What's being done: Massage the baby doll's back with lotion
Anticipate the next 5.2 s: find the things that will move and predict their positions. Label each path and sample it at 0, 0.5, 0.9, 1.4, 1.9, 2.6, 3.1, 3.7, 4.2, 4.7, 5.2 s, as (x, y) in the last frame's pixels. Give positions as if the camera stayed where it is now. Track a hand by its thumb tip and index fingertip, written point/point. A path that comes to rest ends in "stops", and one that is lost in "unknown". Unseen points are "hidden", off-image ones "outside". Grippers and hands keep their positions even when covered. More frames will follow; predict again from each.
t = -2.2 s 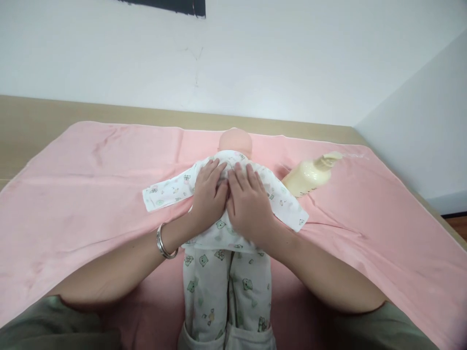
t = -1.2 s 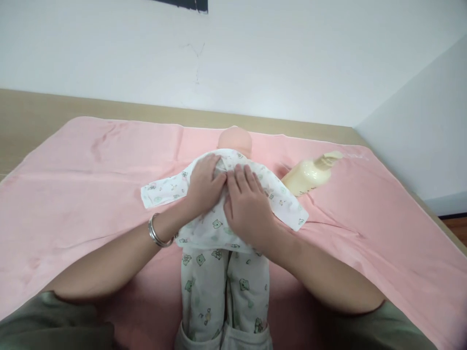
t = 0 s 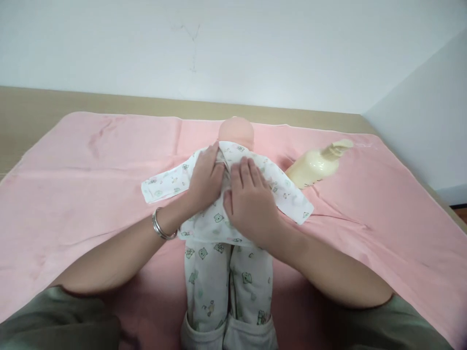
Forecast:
left hand: (220, 164)/(222, 145) (229, 177)/(231, 155) (220, 159)/(226, 150) (219, 160)/(221, 152) (229, 171)/(226, 153) (230, 169)/(230, 153) (230, 169)/(228, 153) (230, 173)/(228, 154) (226, 165)/(222, 151) (235, 179)/(232, 157) (227, 172)/(227, 154)
right hand: (228, 188)/(233, 161) (243, 167)/(248, 147) (235, 176)/(242, 151) (237, 166)/(241, 143) (238, 163)/(240, 141) (237, 163)/(237, 150) (237, 161)/(241, 143) (239, 160)/(242, 145) (238, 163)/(241, 144) (239, 165)/(241, 145) (235, 173)/(235, 150)

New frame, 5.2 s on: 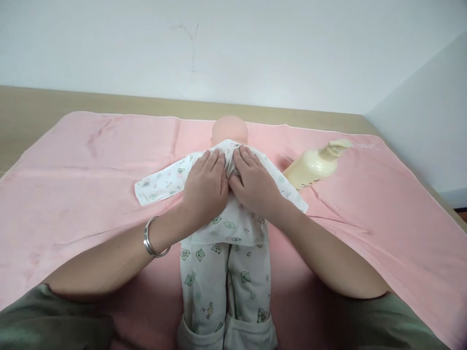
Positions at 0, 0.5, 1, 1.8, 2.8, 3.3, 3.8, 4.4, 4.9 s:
baby doll in white patterned pajamas: (226, 217) (224, 218) (224, 217) (224, 218) (225, 217) (226, 217) (225, 217) (229, 222) (241, 227)
left hand: (224, 172)/(225, 154) (222, 164)/(223, 150) (217, 161)/(219, 146) unknown
right hand: (232, 173)/(232, 151) (230, 178)/(230, 157) (230, 178)/(233, 157) (225, 184)/(227, 162) (232, 170)/(226, 146) (228, 173)/(220, 152) (225, 175)/(215, 154) (227, 202)/(215, 181) unknown

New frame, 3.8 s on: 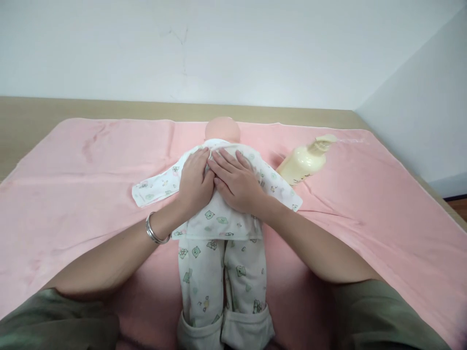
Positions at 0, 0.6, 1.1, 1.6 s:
baby doll in white patterned pajamas: (221, 215) (224, 219) (235, 223) (235, 223)
right hand: (219, 174)/(209, 155) (222, 200)/(210, 180) unknown

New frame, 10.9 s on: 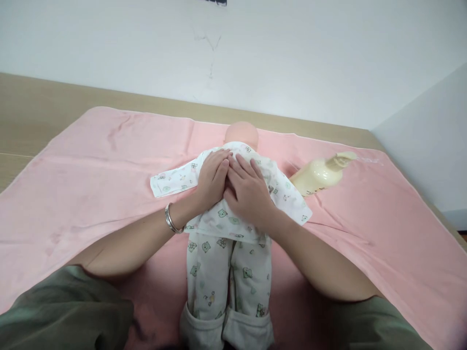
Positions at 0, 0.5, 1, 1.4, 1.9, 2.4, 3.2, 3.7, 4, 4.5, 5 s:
left hand: (226, 158)/(236, 157) (225, 159)/(236, 158) (226, 159)/(235, 157) (226, 159)/(234, 154) (224, 158)/(232, 155) (223, 160)/(228, 152) (233, 168)/(235, 155) (240, 176)/(239, 155) (227, 164)/(229, 145) (239, 176)/(242, 156) (235, 168)/(233, 151)
right hand: (228, 183)/(224, 161) (225, 189)/(224, 163) (232, 178)/(231, 158) (231, 176)/(227, 155) (225, 188)/(220, 165) (229, 181)/(234, 158) (237, 172)/(241, 152) (246, 162)/(246, 148) (230, 184)/(233, 160) (246, 162)/(244, 147) (242, 167)/(244, 151)

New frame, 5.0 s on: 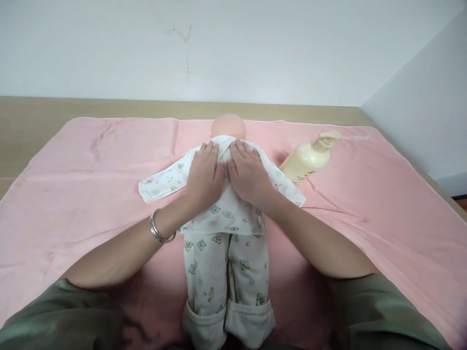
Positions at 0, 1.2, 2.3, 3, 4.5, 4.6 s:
left hand: (222, 163)/(219, 145) (212, 155)/(216, 144) (215, 153)/(218, 142) (216, 154)/(216, 141) (217, 161)/(217, 145) (216, 160)/(215, 144)
right hand: (229, 161)/(230, 144) (218, 178)/(218, 154) (219, 173)/(221, 152) (217, 178)/(219, 154) (224, 169)/(228, 147) (222, 172)/(225, 149)

